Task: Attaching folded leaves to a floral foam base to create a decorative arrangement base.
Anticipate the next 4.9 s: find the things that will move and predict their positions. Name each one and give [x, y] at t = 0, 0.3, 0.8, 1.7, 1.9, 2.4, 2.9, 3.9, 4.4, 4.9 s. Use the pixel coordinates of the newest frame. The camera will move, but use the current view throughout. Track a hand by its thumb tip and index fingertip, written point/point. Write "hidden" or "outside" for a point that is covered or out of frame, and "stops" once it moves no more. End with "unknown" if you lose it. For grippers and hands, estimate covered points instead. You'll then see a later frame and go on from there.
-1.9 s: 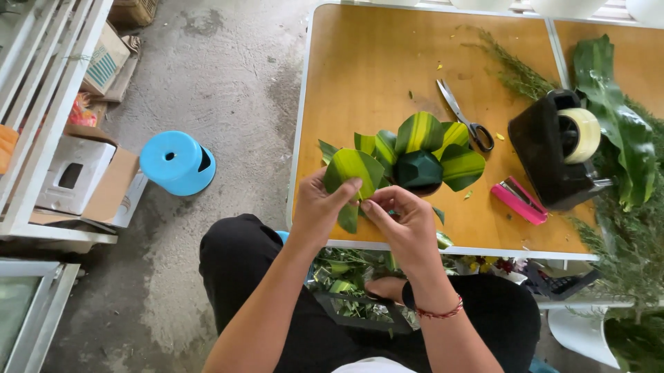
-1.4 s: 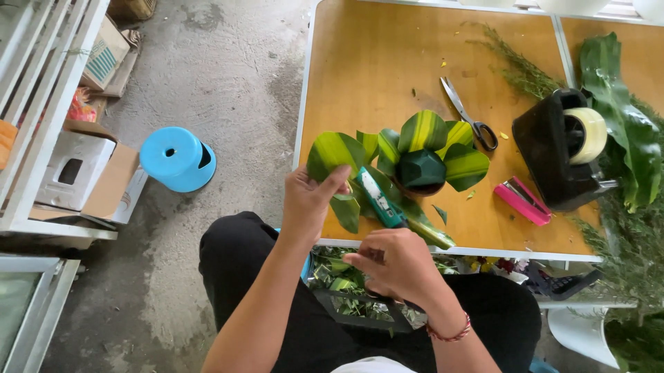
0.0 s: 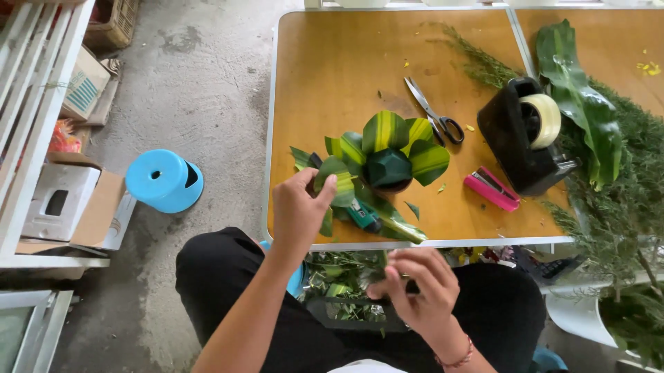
folded round striped leaf: [336, 181] [352, 179] [358, 171] [357, 171] [362, 174] [353, 170] [357, 169] [354, 165] [355, 167] [350, 169]
left hand: [333, 178]/[315, 202] [353, 174]/[328, 190] [360, 166]/[334, 176] [375, 168]/[334, 184] [375, 172]/[353, 194] [361, 170]/[340, 199] [365, 167]/[351, 197] [362, 165]/[343, 192] [363, 166]/[343, 194] [358, 170]/[337, 200]
right hand: [388, 269]/[388, 267] [368, 319]/[375, 321] [358, 318]/[369, 321] [356, 315]/[365, 317] [357, 315]/[366, 317] [357, 316]/[366, 318] [357, 317]/[367, 319] [358, 319]/[366, 318] [357, 318]/[368, 319] [368, 312]/[373, 311]

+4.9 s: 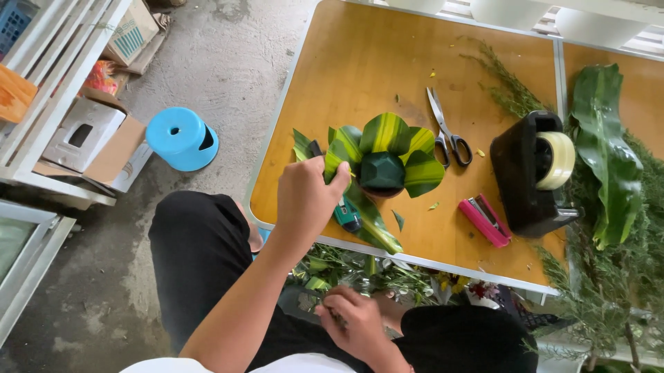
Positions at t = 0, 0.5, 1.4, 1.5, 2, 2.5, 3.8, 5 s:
folded round striped leaf: [335, 162] [300, 161] [278, 159] [278, 159] [321, 168] [343, 165] [346, 162] [350, 166]
left hand: [344, 164]/[313, 188] [307, 159]/[292, 195] [284, 156]/[274, 191] [283, 158]/[275, 192] [328, 169]/[307, 200] [350, 169]/[327, 197] [354, 166]/[332, 192] [357, 167]/[330, 196]
right hand: [319, 307]/[325, 308] [349, 198]/[364, 192] [352, 184]/[351, 182] [352, 183]/[351, 186] [330, 291]/[334, 286] [328, 296]/[328, 297] stops

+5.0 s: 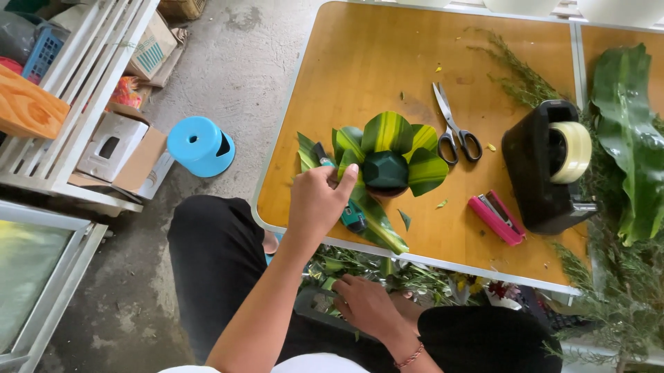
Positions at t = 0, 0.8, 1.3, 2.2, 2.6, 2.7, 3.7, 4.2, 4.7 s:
folded round striped leaf: [348, 166] [345, 164] [350, 164] [349, 174] [345, 171] stops
left hand: [355, 167]/[329, 197] [352, 168]/[332, 193] [357, 169]/[339, 196] [338, 167]/[348, 178] [351, 173]/[326, 199] [351, 172]/[326, 198] [323, 162]/[320, 198] [336, 172]/[328, 170] [341, 181]/[342, 195]

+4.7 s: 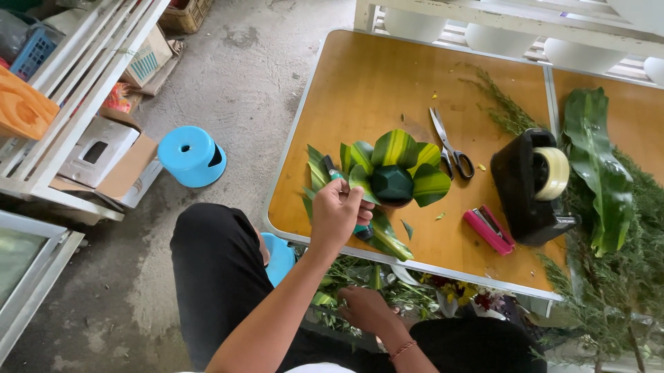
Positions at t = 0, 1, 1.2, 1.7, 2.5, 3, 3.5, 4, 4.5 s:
folded round striped leaf: [361, 183] [361, 192] [363, 189] [362, 186] [431, 282] [478, 261] [463, 197] [454, 183] [449, 184]
potted floral foam base with leaves: [392, 184] [392, 184] [392, 184] [392, 184] [392, 184] [396, 187] [412, 191] stops
left hand: [359, 189]/[360, 202] [357, 192]/[350, 209] [361, 188]/[358, 203] [359, 182]/[349, 202] [414, 251]/[411, 222] [382, 187]/[346, 165] [388, 220]/[360, 184] [368, 208]/[362, 179] [367, 209]/[361, 180]
right hand: [341, 308]/[340, 302] [339, 309]/[340, 300] [339, 308]/[340, 301] [340, 309]/[339, 298] [427, 288]/[429, 280] [473, 257]/[477, 271] [456, 195]/[463, 197] [443, 179]/[451, 180] [436, 182]/[447, 183]

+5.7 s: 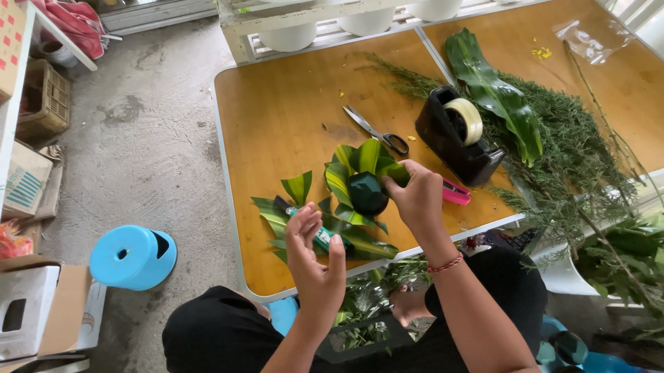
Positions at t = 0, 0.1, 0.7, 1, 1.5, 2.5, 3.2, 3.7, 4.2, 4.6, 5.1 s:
folded round striped leaf: [393, 175] [403, 171] [414, 167] [404, 173] [400, 173] [387, 180] [392, 180] stops
left hand: [331, 235]/[311, 209] [343, 217]/[334, 192] [387, 158]/[394, 156] [382, 164]/[392, 157] [350, 174]/[367, 167] [323, 175]/[308, 150] [319, 188]/[316, 174] [321, 187]/[308, 169] [329, 195]/[311, 167] [313, 178]/[285, 154] [297, 186]/[274, 163]
right hand: [383, 178]/[390, 174] [394, 172]/[399, 169] [406, 170]/[411, 160] [397, 174]/[398, 162] [389, 178]/[393, 168] [387, 181]/[395, 166] [401, 176]/[402, 166] [390, 218]/[402, 196] [377, 218]/[371, 216] [376, 212]/[354, 183] [367, 213]/[353, 183]

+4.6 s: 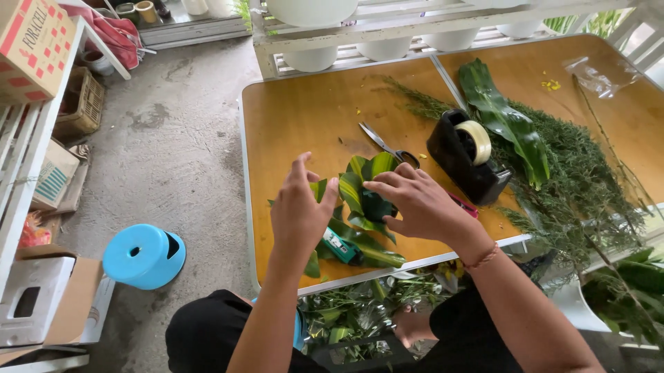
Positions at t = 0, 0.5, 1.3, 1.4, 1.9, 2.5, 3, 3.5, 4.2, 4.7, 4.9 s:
green utility knife: [337, 245] [337, 245] [337, 245] [337, 245] [337, 245] [337, 245] [337, 245] [337, 245] [391, 253] [453, 254] [448, 260]
long yellow-striped leaf: [360, 245] [360, 245] [360, 245] [360, 245] [360, 245] [360, 245] [360, 245] [325, 238] [318, 234] [409, 226] [408, 235]
left hand: [333, 180]/[308, 157] [318, 185]/[299, 164] [346, 209]/[340, 210] [349, 210]/[345, 211] [345, 211]/[335, 219] [382, 219]/[385, 199] [376, 217]/[381, 196] [285, 217]/[282, 224] [285, 229]/[282, 239] [347, 242]/[322, 209] [371, 247]/[375, 232]
right hand: [389, 219]/[369, 190] [379, 220]/[367, 190] [427, 229]/[436, 207] [423, 228]/[431, 203] [428, 182]/[433, 175] [412, 187]/[418, 187] [412, 176]/[426, 177] [349, 274]/[357, 247] [393, 286]/[390, 249] [399, 267]/[408, 271] [403, 270]/[405, 251]

